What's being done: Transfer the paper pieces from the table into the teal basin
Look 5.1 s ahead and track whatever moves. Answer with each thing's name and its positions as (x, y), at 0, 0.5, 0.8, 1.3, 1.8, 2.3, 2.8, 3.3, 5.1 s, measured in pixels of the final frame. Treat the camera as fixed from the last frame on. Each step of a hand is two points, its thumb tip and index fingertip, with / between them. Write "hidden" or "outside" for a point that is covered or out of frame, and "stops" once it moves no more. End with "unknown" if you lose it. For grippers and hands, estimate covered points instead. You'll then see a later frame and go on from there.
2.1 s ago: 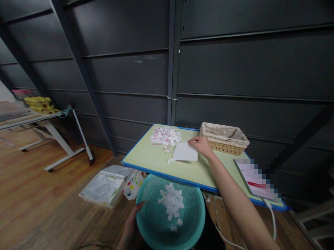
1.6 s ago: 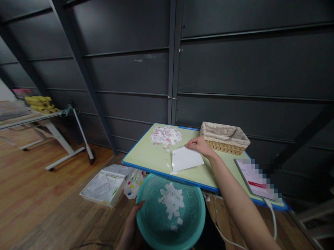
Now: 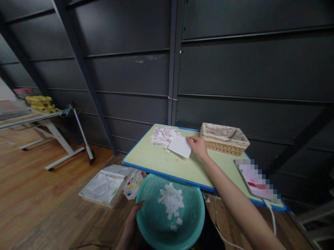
white card: (180, 146) (186, 149) (185, 149) (177, 143) (175, 143) (178, 146) (183, 151) (187, 153) (169, 151)
left hand: (146, 201)/(150, 195) (145, 202)/(149, 197) (145, 202)/(150, 197) (147, 202)/(149, 200) (149, 202)/(145, 201) (146, 202)/(146, 199) stops
right hand: (187, 138)/(186, 140) (192, 140)/(191, 143) (191, 141)/(190, 143) (183, 135)/(181, 137) (181, 134)/(179, 136) (183, 136)/(181, 138) (186, 140)/(185, 143) (189, 143)/(190, 146) (173, 159)/(170, 156)

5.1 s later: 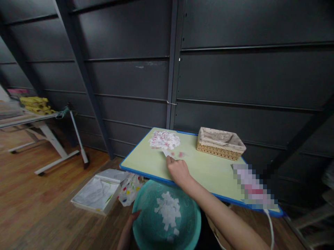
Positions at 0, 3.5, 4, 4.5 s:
white card: (168, 155) (179, 151) (178, 152) (183, 158)
right hand: (172, 164)/(168, 160) (182, 145)/(183, 149) (182, 146)/(181, 151) (189, 152)/(186, 154)

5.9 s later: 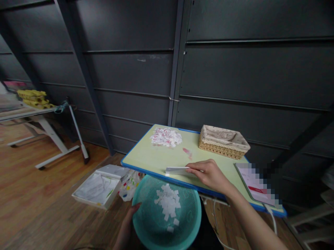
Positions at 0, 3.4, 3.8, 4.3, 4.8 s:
white card: (178, 170) (172, 146) (173, 151) (179, 171) (172, 145)
left hand: (147, 205)/(145, 200) (141, 211)/(140, 202) (144, 207)/(138, 199) (145, 205)/(140, 195) (142, 202)/(136, 193)
right hand: (188, 170)/(184, 171) (177, 141)/(175, 142) (179, 148)/(179, 152) (190, 168)/(186, 169) (178, 144)/(177, 146)

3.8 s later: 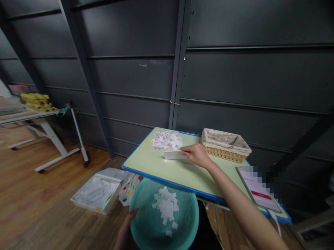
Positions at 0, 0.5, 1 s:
white card: (175, 155) (180, 175) (173, 149)
right hand: (181, 152)/(180, 156) (192, 172)/(187, 173) (180, 148)/(178, 149)

